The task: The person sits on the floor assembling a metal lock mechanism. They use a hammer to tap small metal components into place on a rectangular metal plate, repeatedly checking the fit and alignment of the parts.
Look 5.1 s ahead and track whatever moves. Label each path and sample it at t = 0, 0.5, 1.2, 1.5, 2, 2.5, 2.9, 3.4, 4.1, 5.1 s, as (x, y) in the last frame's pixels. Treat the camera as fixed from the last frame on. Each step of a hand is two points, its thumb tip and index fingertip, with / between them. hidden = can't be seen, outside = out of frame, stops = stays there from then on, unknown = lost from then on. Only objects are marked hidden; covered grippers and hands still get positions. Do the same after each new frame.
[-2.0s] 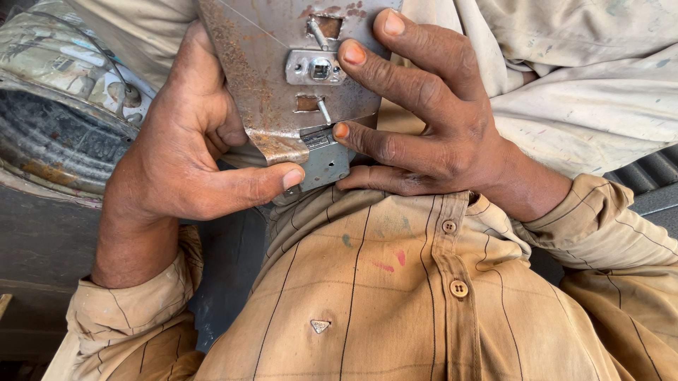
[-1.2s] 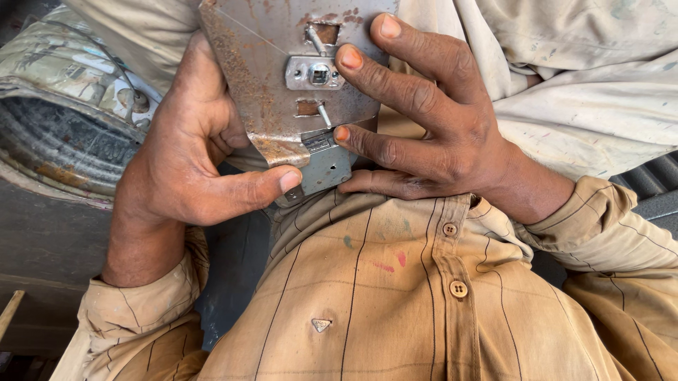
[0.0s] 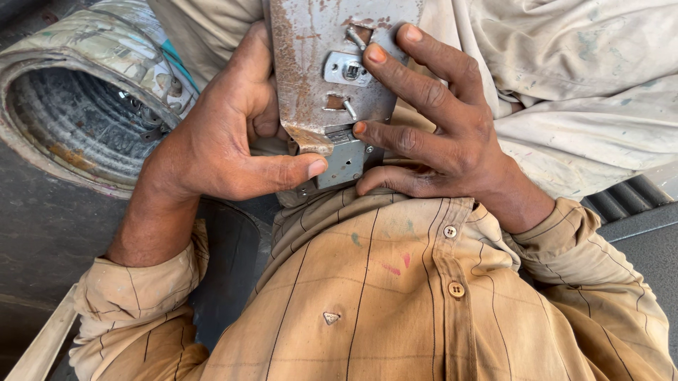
rusty cover plate with square cutouts: (332, 57) (338, 64) (367, 66) (363, 66) (369, 66) (367, 67) (364, 68) (349, 65) (344, 59) (340, 66)
long base plate with grey lock box: (338, 133) (355, 135) (381, 138) (377, 139) (383, 140) (382, 139) (378, 140) (363, 135) (356, 125) (347, 133)
small silver plate with square socket: (349, 70) (354, 74) (375, 81) (371, 81) (376, 80) (375, 81) (371, 82) (359, 79) (358, 72) (354, 77)
left hand: (318, 162)/(302, 10) (325, 162)/(314, 11) (362, 158)/(316, 12) (355, 162)/(301, 18) (369, 169)/(312, 22) (357, 165)/(314, 29) (358, 166)/(311, 29) (335, 157)/(298, 22) (327, 152)/(308, 19) (317, 156)/(307, 16)
right hand: (363, 190)/(365, 124) (382, 155)/(404, 126) (423, 135)/(436, 88) (425, 138)/(440, 84) (423, 142)/(446, 77) (418, 137)/(437, 74) (411, 135)/(430, 76) (404, 131)/(412, 81) (394, 129)/(405, 71) (374, 139)/(388, 68)

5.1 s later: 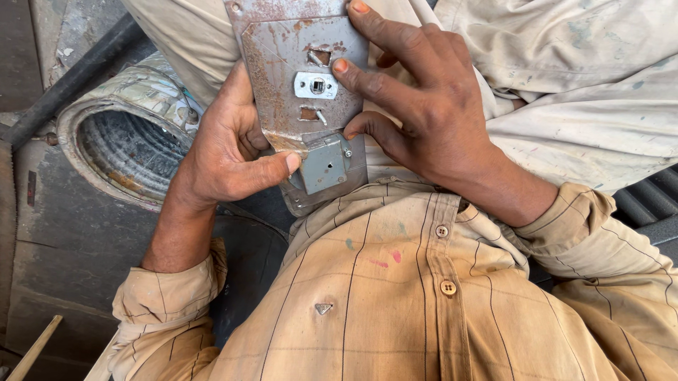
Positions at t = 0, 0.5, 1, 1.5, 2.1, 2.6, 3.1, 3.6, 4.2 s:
rusty cover plate with square cutouts: (302, 77) (306, 78) (320, 100) (318, 103) (320, 104) (322, 101) (317, 101) (317, 95) (322, 101)
long base plate with grey lock box: (317, 135) (323, 140) (331, 157) (332, 158) (336, 162) (336, 160) (336, 160) (338, 154) (347, 158)
small silver plate with square socket: (316, 86) (317, 88) (328, 108) (328, 109) (331, 111) (331, 108) (325, 108) (335, 122) (347, 117)
left hand: (290, 157)/(274, 40) (298, 159)/(278, 42) (306, 171)/(293, 87) (308, 173)/(263, 84) (319, 169)/(274, 78) (317, 158)/(267, 80) (318, 143)/(268, 89) (319, 129)/(265, 88) (330, 134)/(273, 81)
right hand: (346, 139)/(338, 73) (356, 140)/(346, 83) (363, 129)/(413, 21) (372, 110)/(389, 46) (375, 93)/(383, 47) (377, 87)/(391, 55) (365, 94)/(382, 44) (353, 130)/(356, 109) (360, 131)/(359, 110)

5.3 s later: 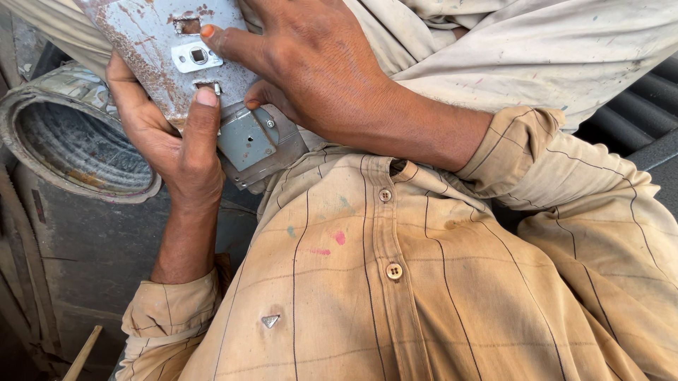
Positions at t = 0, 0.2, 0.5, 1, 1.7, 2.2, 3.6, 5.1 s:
rusty cover plate with square cutouts: (178, 51) (176, 51) (180, 48) (181, 44) (180, 47) (182, 48) (187, 44) outside
long base plate with grey lock box: (231, 110) (228, 112) (234, 107) (238, 104) (236, 106) (237, 107) (243, 103) (150, 17)
small silver plate with square socket: (197, 56) (197, 55) (207, 50) (215, 45) (216, 47) (214, 49) (217, 42) hidden
left hand: (206, 97)/(142, 48) (202, 95)/(138, 43) (205, 93)/(137, 41) (202, 94)/(139, 32) (161, 97)/(135, 29) (157, 94)/(136, 30) (142, 81)/(149, 37) (282, 77)/outside
right hand: (263, 94)/(218, 38) (252, 96)/(212, 41) (244, 71)/(212, 34) (263, 102)/(215, 30) (271, 102)/(213, 20) (270, 104)/(216, 24) (277, 19)/outside (304, 79)/outside

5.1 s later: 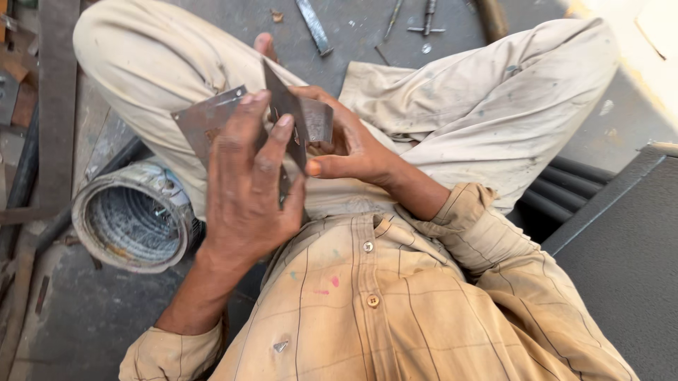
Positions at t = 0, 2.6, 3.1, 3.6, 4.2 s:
rusty cover plate with square cutouts: (290, 114) hidden hidden outside outside
long base plate with grey lock box: (220, 138) (256, 146) stops
wooden-handled hammer: (488, 13) outside outside outside outside
right hand: (312, 168)/(285, 90) outside outside outside outside

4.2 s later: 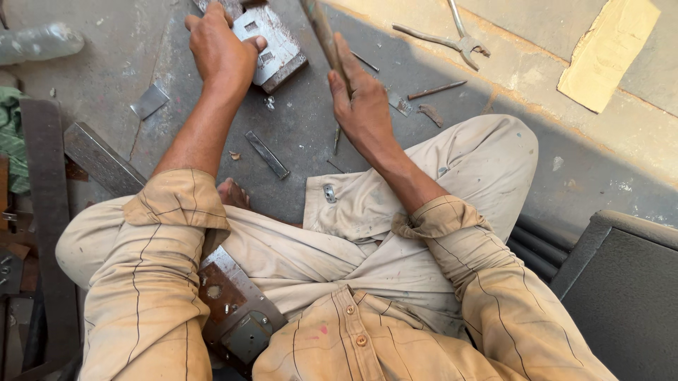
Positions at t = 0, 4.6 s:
rusty cover plate with square cutouts: (260, 44) (273, 49)
wooden-handled hammer: (322, 32) (363, 80)
left hand: (260, 42)/(228, 26) (262, 33)/(214, 0)
right hand: (332, 76)/(340, 40) (365, 112)/(366, 93)

